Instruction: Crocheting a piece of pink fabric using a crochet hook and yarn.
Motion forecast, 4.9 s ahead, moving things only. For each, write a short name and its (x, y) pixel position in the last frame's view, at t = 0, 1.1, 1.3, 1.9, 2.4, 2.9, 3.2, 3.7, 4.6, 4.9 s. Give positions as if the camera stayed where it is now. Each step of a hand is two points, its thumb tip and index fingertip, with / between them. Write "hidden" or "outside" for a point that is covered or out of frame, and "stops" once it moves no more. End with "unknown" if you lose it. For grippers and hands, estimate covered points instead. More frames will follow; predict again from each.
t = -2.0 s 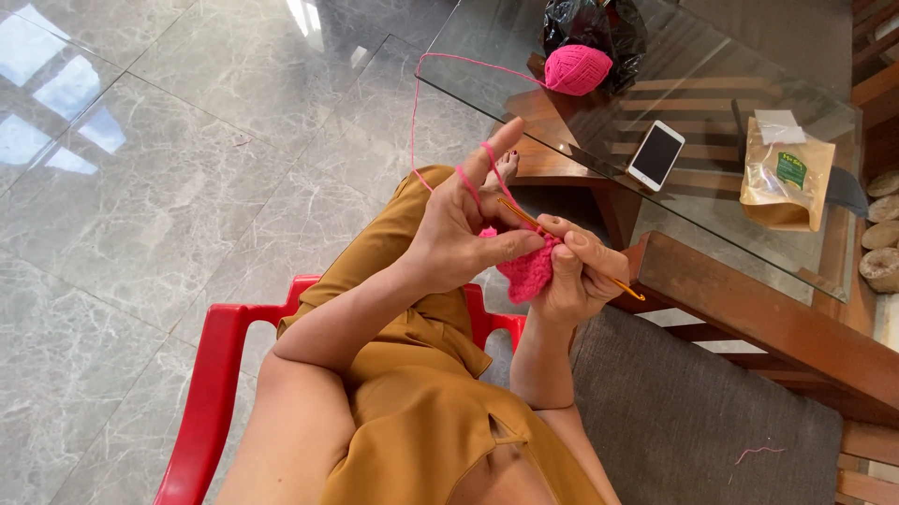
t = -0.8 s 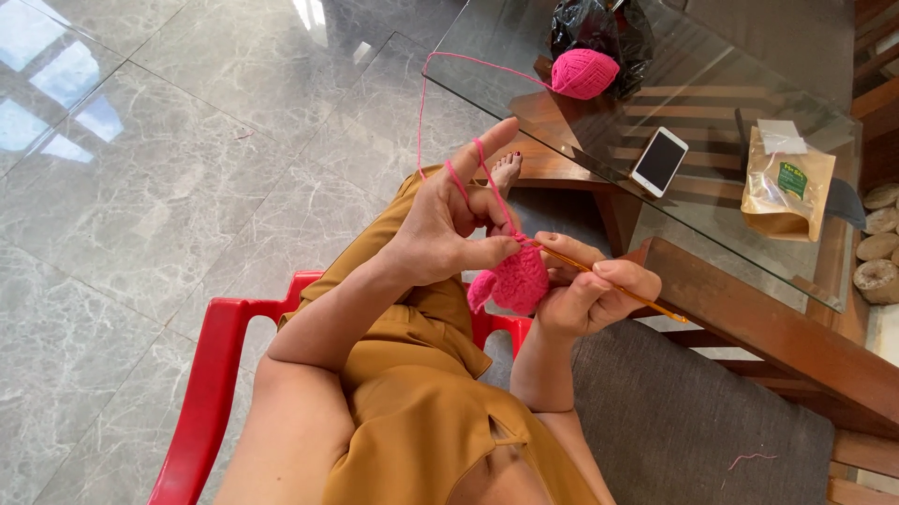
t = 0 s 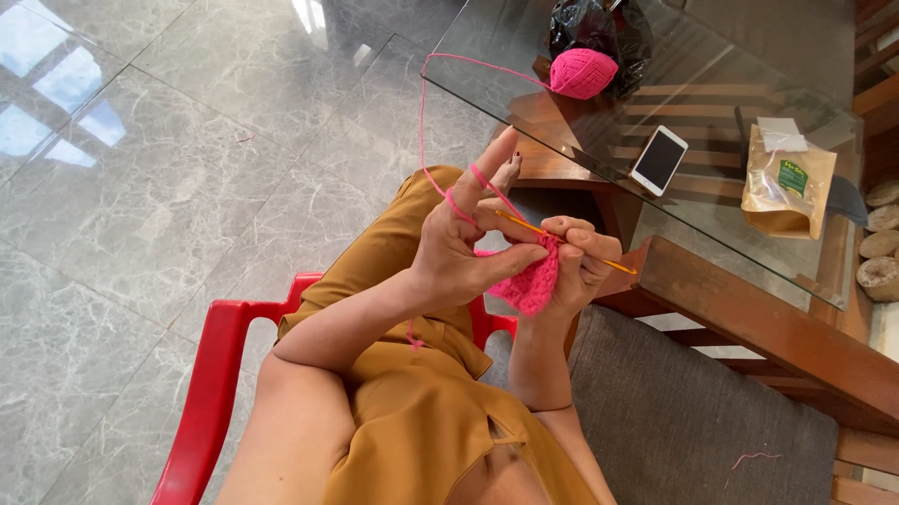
orange crochet hook: (566, 243) (584, 254) (590, 264) (581, 287) (551, 264) (560, 255) (549, 257) (588, 269) (608, 281) (601, 290)
pink crocheted fabric piece: (528, 279) (512, 272) (508, 272) (501, 277) (513, 271) (515, 274) (513, 265) (507, 276) (481, 284) (479, 274)
left hand: (547, 249)/(510, 131) (528, 240)/(516, 143) (512, 239)/(507, 144) (507, 246)/(509, 150) (531, 244)/(493, 150) (537, 251)/(506, 146) (536, 245)/(507, 144) (523, 255)/(510, 144) (505, 252)/(531, 191) (510, 275)/(539, 196)
right hand: (574, 250)/(575, 241) (593, 264)/(591, 251) (599, 272)/(601, 260) (586, 301)/(601, 288) (538, 264)/(545, 264) (555, 259)/(558, 251) (537, 253)/(543, 260) (598, 281)/(601, 270) (622, 295)/(617, 285) (607, 304)/(608, 291)

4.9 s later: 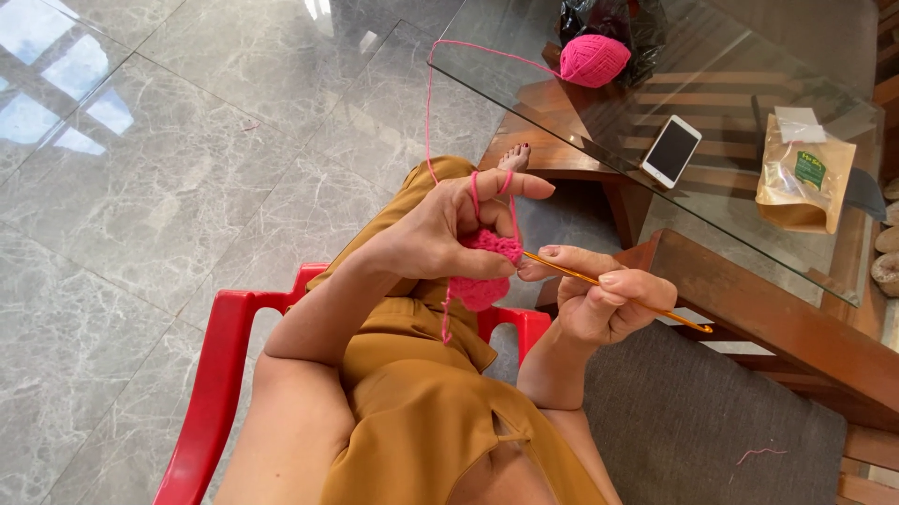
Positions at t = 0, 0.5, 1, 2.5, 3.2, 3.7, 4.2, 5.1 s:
orange crochet hook: (610, 288) (608, 281) (599, 233) (622, 243) (585, 229) (599, 242) (598, 219) (590, 281)
pink crocheted fabric piece: (485, 269) (450, 290) (517, 235) (567, 288) (540, 242) (559, 238) (534, 243) (529, 236)
left hand: (517, 271)/(548, 190) (497, 286)/(551, 237) (542, 239)/(553, 184) (535, 232)/(494, 227) (549, 227)/(493, 116) (565, 248)/(517, 129) (535, 229)/(525, 135) (533, 220)/(535, 165)
right hand: (616, 302)/(617, 289) (618, 294)/(610, 278) (611, 233)/(598, 229) (649, 230)/(629, 237) (592, 234)/(582, 225) (579, 216)/(610, 238) (636, 220)/(610, 216) (588, 287)/(594, 273)

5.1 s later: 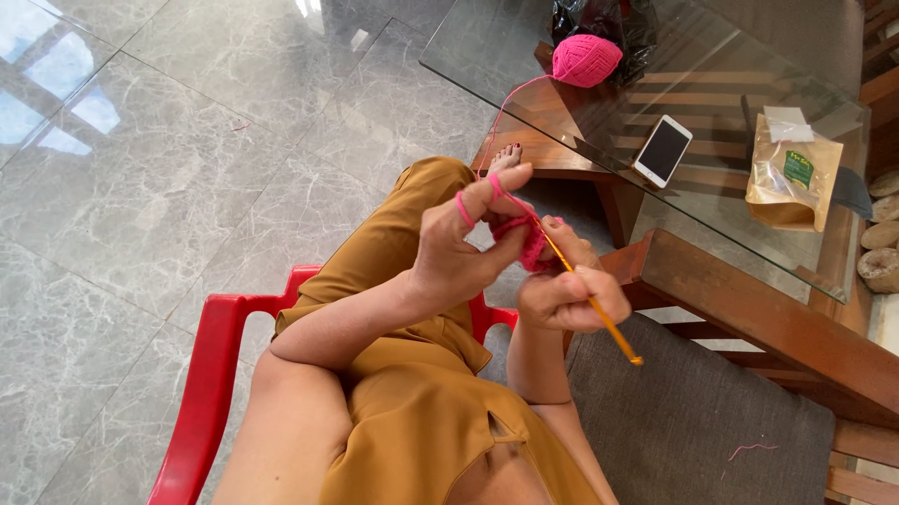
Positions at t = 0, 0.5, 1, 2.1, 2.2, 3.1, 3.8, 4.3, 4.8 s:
orange crochet hook: (583, 283) (536, 246) (565, 254) (551, 212) (558, 216) (586, 234) (589, 266) (559, 268) (599, 264)
pink crocheted fabric piece: (523, 238) (509, 235) (503, 250) (502, 263) (512, 249) (542, 285) (545, 273) (547, 238) (522, 267)
left hand: (527, 223)/(528, 169) (521, 205)/(499, 142) (505, 228)/(507, 150) (522, 204)/(521, 159) (525, 189)/(514, 150) (442, 209)/(474, 110) (551, 260)/(487, 115) (545, 242)/(465, 116) (523, 256)/(474, 98)
right hand: (581, 289)/(587, 275) (523, 252)/(528, 238) (564, 256)/(578, 261) (560, 208)/(563, 214) (563, 208)/(563, 214) (607, 224)/(600, 221) (593, 265)/(601, 270) (544, 268)/(568, 272) (621, 279)/(618, 268)

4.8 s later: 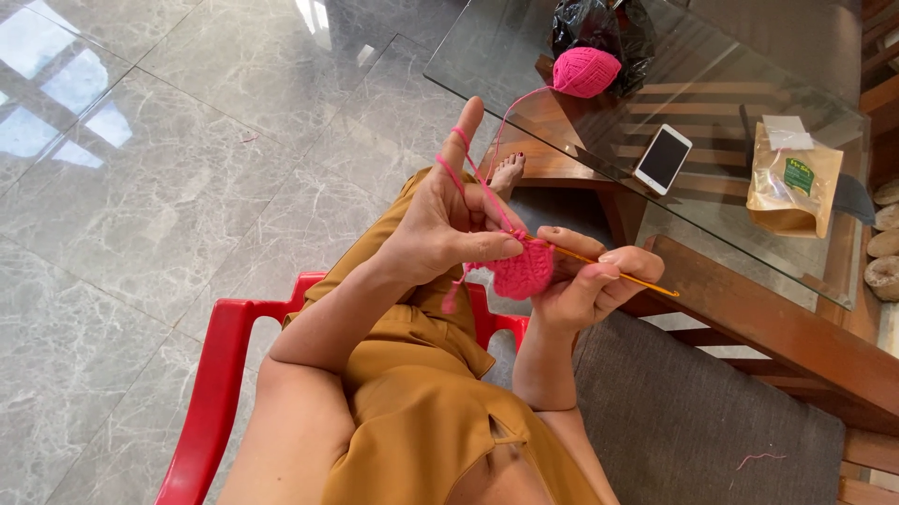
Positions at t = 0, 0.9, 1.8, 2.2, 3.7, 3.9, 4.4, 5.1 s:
orange crochet hook: (597, 265) (589, 293) (580, 247) (578, 249) (599, 284) (591, 291) (573, 297) (603, 262)
pink crocheted fabric piece: (521, 268) (506, 280) (532, 287) (535, 287) (515, 271) (511, 272) (511, 267) (519, 300)
left hand: (521, 256)/(474, 104) (501, 255)/(500, 119) (502, 229)/(513, 180) (516, 291)/(511, 122) (514, 237)/(493, 115) (507, 242)/(496, 120) (496, 230)/(508, 139) (505, 271)/(531, 214)
right hand: (619, 279)/(616, 270) (598, 304)/(607, 295) (608, 238)/(600, 236) (601, 241)/(599, 243) (609, 292)/(618, 288) (603, 307)/(616, 301) (566, 311)/(592, 306) (624, 257)/(624, 256)

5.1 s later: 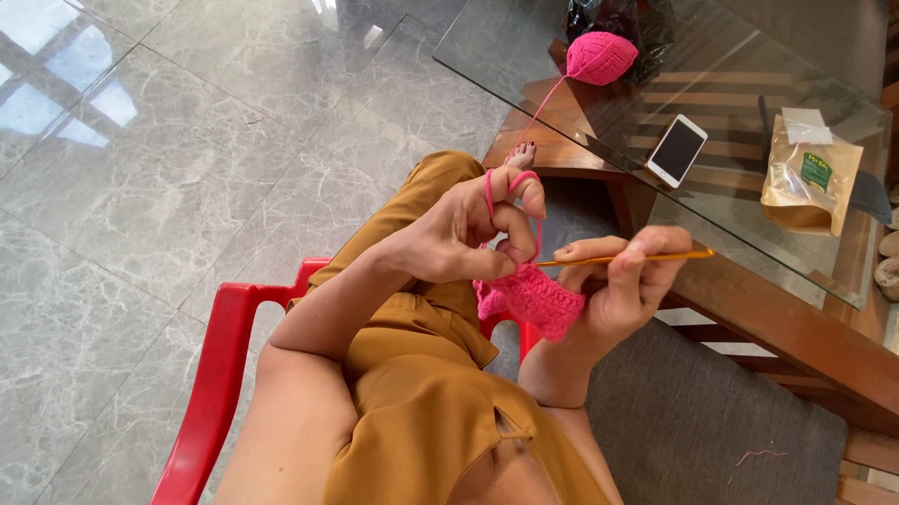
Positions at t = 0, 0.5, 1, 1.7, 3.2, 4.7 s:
orange crochet hook: (618, 258) (581, 246) (581, 229) (550, 245) (624, 298) (611, 239)
pink crocheted fabric piece: (531, 296) (533, 289) (535, 276) (539, 236) (498, 263) (556, 290)
left hand: (517, 265)/(547, 207) (547, 249)/(533, 198) (544, 250)/(529, 136) (534, 225)/(506, 131) (527, 272)/(558, 193) (503, 196)/(480, 188)
right hand: (641, 254)/(641, 252) (592, 242)/(606, 243) (598, 225)/(607, 226) (534, 245)/(545, 255) (629, 310)/(639, 299) (639, 227)/(634, 225)

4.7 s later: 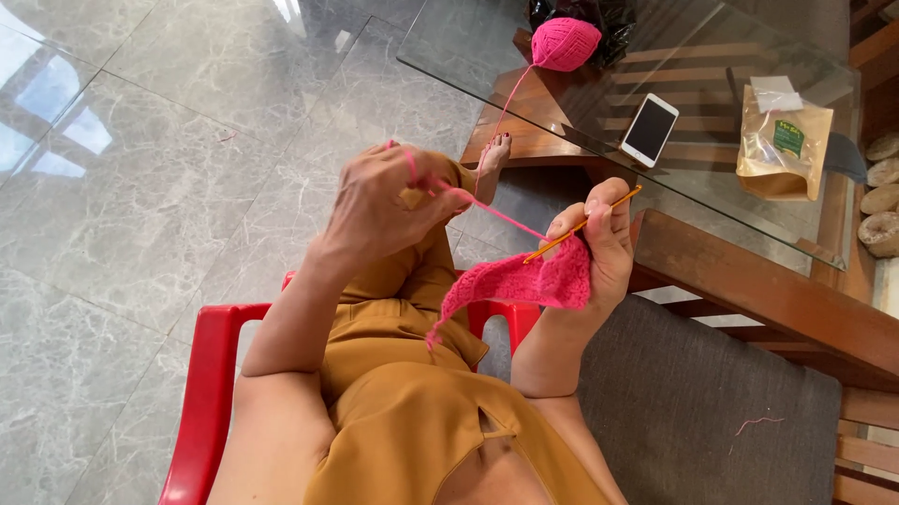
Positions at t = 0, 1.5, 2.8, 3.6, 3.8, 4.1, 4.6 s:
orange crochet hook: (583, 224) (584, 219) (564, 267) (577, 262) (576, 259) (576, 231) (556, 232)
pink crocheted fabric piece: (534, 281) (526, 244) (523, 236) (509, 249) (504, 248) (502, 276) (510, 243)
left hand: (468, 192)/(446, 186) (529, 226)/(471, 107) (504, 199)/(475, 136) (507, 239)/(478, 111) (497, 232)/(483, 113) (500, 260)/(518, 155) (528, 232)/(498, 128)
right hand: (608, 210)/(603, 208) (612, 223)/(605, 224) (558, 266)/(561, 273) (578, 266)/(585, 265) (593, 256)/(598, 260) (596, 219)/(593, 220) (554, 234)/(577, 246)

